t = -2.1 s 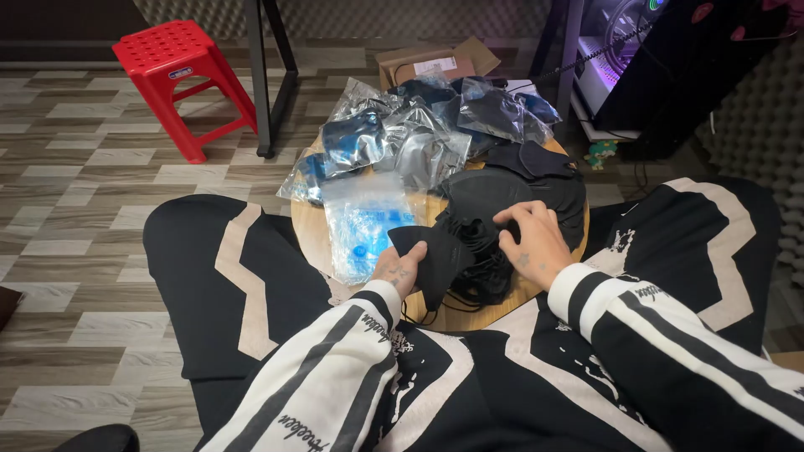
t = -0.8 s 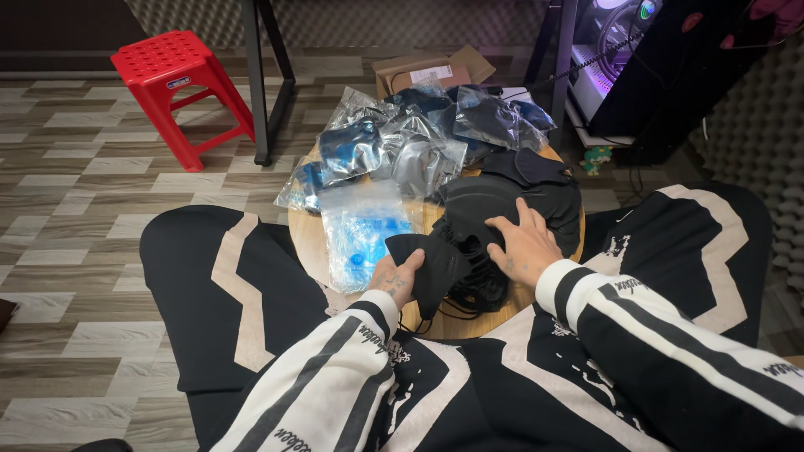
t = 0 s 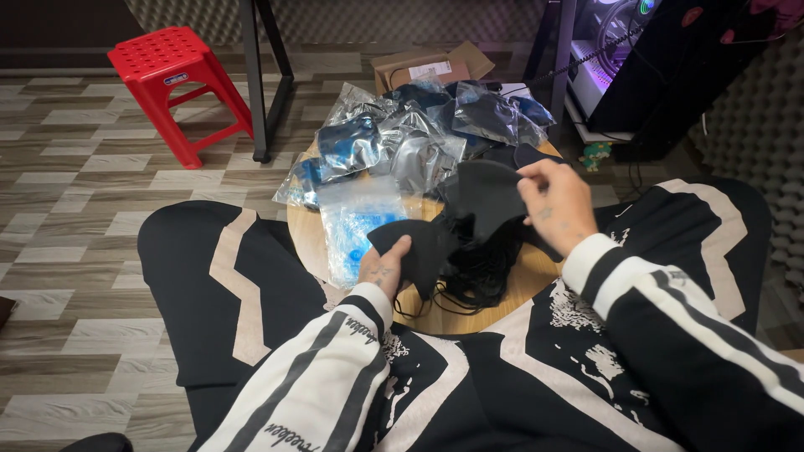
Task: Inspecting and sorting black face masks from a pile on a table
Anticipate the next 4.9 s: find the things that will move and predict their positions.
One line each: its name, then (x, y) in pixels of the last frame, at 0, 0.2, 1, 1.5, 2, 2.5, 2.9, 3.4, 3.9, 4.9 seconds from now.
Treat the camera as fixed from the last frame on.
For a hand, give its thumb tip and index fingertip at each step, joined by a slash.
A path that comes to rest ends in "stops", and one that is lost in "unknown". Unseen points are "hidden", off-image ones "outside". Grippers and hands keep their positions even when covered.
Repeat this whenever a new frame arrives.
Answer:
stack of black face masks: (415, 249) (411, 242) (424, 255) (428, 259) (438, 257) (432, 260) (423, 256) (420, 256) (420, 256) (404, 244)
black face mask: (485, 196) (488, 209) (446, 254) (448, 258) (446, 256) hidden hidden hidden hidden hidden
black face mask: hidden hidden (482, 198) (482, 198) (482, 198) (482, 198) (482, 198) (482, 198) (482, 198) (476, 214)
left hand: (412, 236)/(396, 244) (409, 227)/(395, 236) (402, 202)/(409, 238) (425, 219)/(423, 232) (404, 214)/(423, 212) (424, 241)/(415, 253) (412, 243)/(403, 254) (410, 239)/(402, 249) (410, 239)/(402, 250) (387, 234)/(382, 246)
right hand: (526, 186)/(519, 179) (524, 189)/(519, 186) (470, 238)/(470, 232) (467, 236)/(458, 244) (466, 234)/(453, 246) (457, 232)/(452, 234) (488, 217)/(481, 202) (470, 247)/(475, 225) (478, 242)/(480, 225) (500, 190)/(492, 185)

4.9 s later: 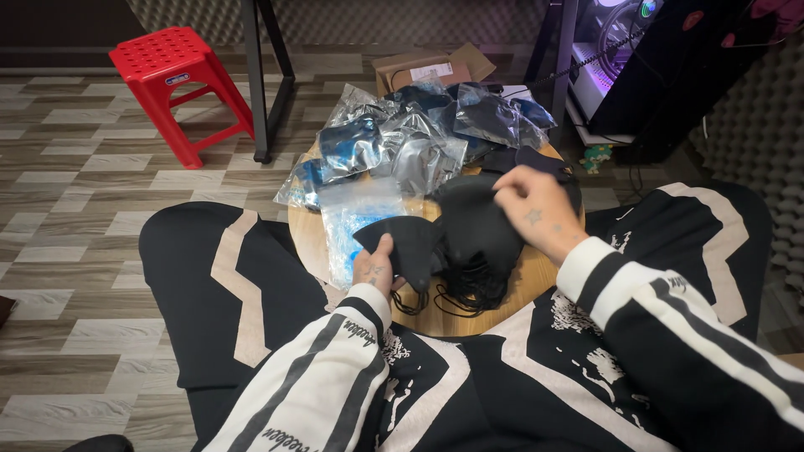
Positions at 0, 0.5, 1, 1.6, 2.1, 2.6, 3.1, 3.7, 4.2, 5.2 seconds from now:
stack of black face masks: (404, 245) (417, 256) (429, 263) (440, 255) (441, 253) (423, 255) (422, 252) (421, 252) (410, 250) (420, 253)
black face mask: (477, 216) (435, 254) (447, 262) (446, 253) hidden hidden hidden hidden hidden hidden
black face mask: hidden (482, 197) (482, 197) (482, 197) (482, 197) (482, 197) (482, 197) (477, 211) (493, 189) (440, 250)
left hand: (388, 235)/(383, 247) (430, 236)/(423, 243) (427, 215)/(416, 249) (399, 215)/(420, 207) (436, 230)/(430, 244) (410, 242)/(402, 253) (412, 239)/(404, 250) (412, 238)/(404, 249) (400, 239)/(390, 248) (430, 235)/(433, 243)
right hand: (501, 192)/(493, 187) (453, 236)/(455, 228) (468, 239)/(469, 232) (468, 229)/(458, 231) (459, 224)/(456, 225) (486, 220)/(490, 201) (477, 246)/(482, 225) (489, 232)/(491, 222) (526, 177)/(526, 168) (463, 238)/(469, 230)

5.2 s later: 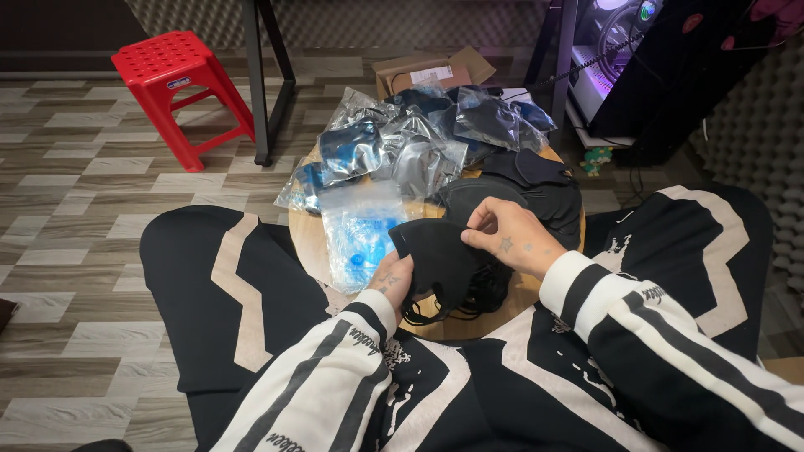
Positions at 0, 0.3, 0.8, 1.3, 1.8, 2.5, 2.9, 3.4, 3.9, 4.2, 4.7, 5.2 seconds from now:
stack of black face masks: (421, 255) (428, 256) (436, 256) (438, 254) (425, 258) (424, 257) (423, 258) (423, 256) (400, 242) (399, 240) (418, 249) (429, 257)
black face mask: (481, 197) (481, 197) (481, 197) (481, 197) (481, 197) (481, 197) (481, 197) (475, 212) (479, 202) (463, 239) (432, 251) (444, 257)
left hand: (430, 237)/(433, 245) (402, 195)/(417, 236) (405, 214)/(419, 229) (393, 213)/(419, 210) (395, 249)/(392, 258) (397, 248)/(391, 258) (397, 248)/(390, 258) (397, 247)/(391, 257) (379, 236)/(372, 244) (384, 229)/(379, 237) (424, 229)/(428, 236) (432, 217)/(422, 244)
right hand: (464, 240)/(470, 232) (468, 239)/(472, 230) (463, 233)/(457, 235) (456, 227)/(448, 232) (473, 229)/(471, 220) (479, 245)/(484, 221) (482, 249)/(482, 232) (490, 238)/(489, 230) (512, 182)/(505, 177) (480, 206)/(469, 199) (457, 231)/(460, 226) (463, 229)/(465, 220)

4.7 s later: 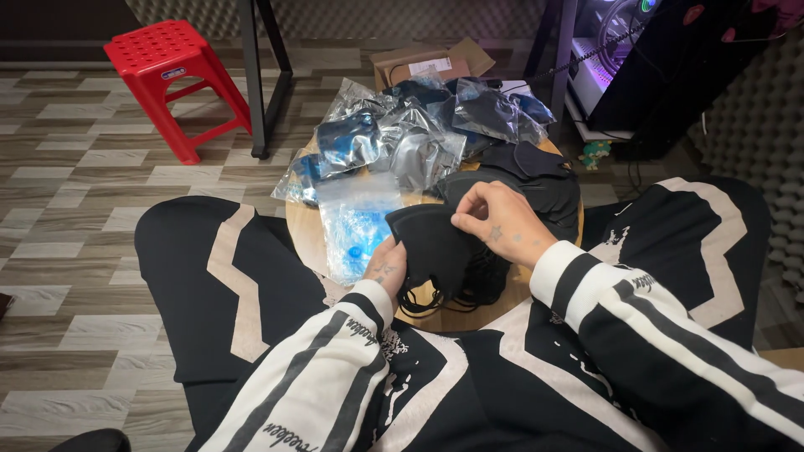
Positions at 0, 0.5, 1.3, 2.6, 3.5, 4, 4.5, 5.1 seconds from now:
stack of black face masks: (417, 241) (429, 248) (435, 247) (423, 247) (425, 248) (419, 245) (405, 235) (423, 244)
black face mask: hidden (479, 195) (479, 195) (479, 195) (479, 195) (473, 206) (483, 230) (441, 243)
left hand: (424, 221)/(428, 228) (432, 208)/(422, 236) (385, 206)/(410, 203) (404, 239)/(393, 239) (407, 236)/(397, 239) (404, 234)/(393, 236) (387, 229)/(379, 233) (430, 222)/(426, 224)
right hand: (457, 222)/(460, 218) (463, 220)/(465, 212) (461, 223)/(451, 240) (489, 215)/(490, 201) (480, 242)/(484, 225) (497, 210)/(496, 194) (500, 200)/(493, 197) (462, 223)/(464, 220)

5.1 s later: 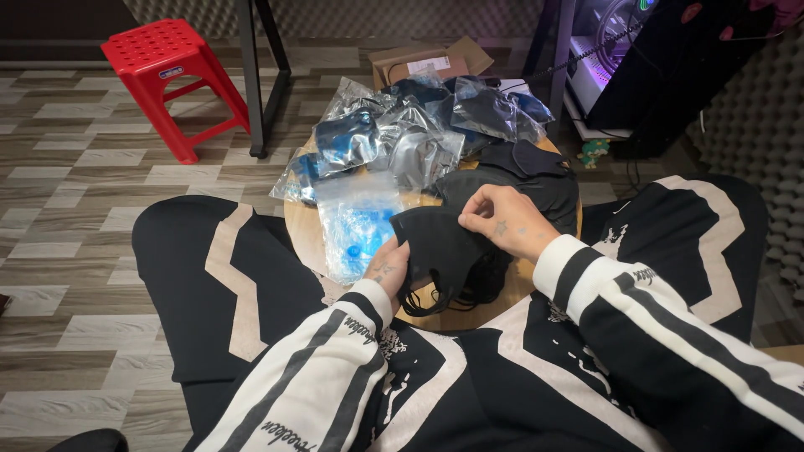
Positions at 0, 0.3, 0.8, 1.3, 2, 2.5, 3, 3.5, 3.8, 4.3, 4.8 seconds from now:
stack of black face masks: (422, 242) (428, 245) (433, 242) (435, 247) (421, 249) (418, 246) (418, 246) (416, 246) (399, 236) (414, 244) (427, 244)
black face mask: (475, 187) (475, 187) (475, 187) (475, 187) (475, 187) (475, 187) (475, 187) (472, 203) (485, 188) (430, 242) (444, 241)
left hand: (430, 221)/(425, 222) (405, 202)/(415, 233) (376, 201)/(407, 197) (387, 205)/(416, 203) (399, 240)/(395, 251) (398, 235)/(392, 246) (400, 236)/(392, 245) (397, 237)/(389, 246) (380, 232)/(373, 239) (410, 227)/(408, 231) (416, 207)/(419, 232)
right hand: (462, 221)/(463, 218) (464, 219)/(465, 215) (460, 220)/(453, 231) (455, 220)/(450, 236) (470, 219)/(469, 214) (474, 243)/(479, 222) (480, 243)/(482, 225) (500, 196)/(495, 187) (525, 169)/(519, 165) (453, 221)/(454, 218) (467, 219)/(468, 215)

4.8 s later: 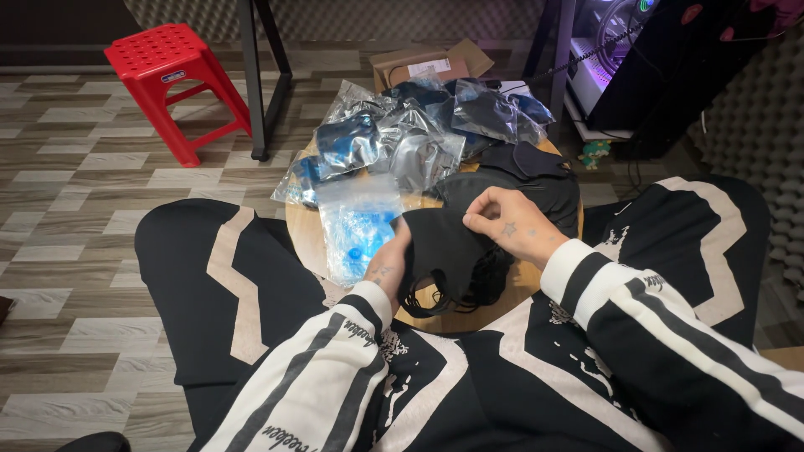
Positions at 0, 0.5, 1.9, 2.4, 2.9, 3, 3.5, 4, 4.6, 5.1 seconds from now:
stack of black face masks: (427, 246) (435, 248) (419, 246) (419, 246) (420, 248) (420, 247) (407, 243) (409, 243) (425, 243) (433, 246)
black face mask: (475, 188) (475, 188) (475, 188) (475, 188) (475, 188) (474, 204) (475, 193) (434, 235) (440, 240) (442, 245)
left hand: (417, 209)/(419, 234) (422, 210)/(415, 229) (397, 230)/(391, 240) (399, 229)/(394, 240) (398, 229)/(394, 240) (394, 231)/(391, 242) (373, 234)/(371, 245) (412, 213)/(406, 227) (397, 205)/(412, 229) (420, 211)/(414, 235)
right hand: (468, 220)/(468, 216) (463, 221)/(458, 230) (481, 216)/(484, 203) (478, 239)/(483, 223) (484, 234)/(488, 222) (487, 230)/(491, 221) (505, 180)/(501, 172) (461, 215)/(454, 207) (467, 220)/(469, 216) (460, 221)/(455, 231)

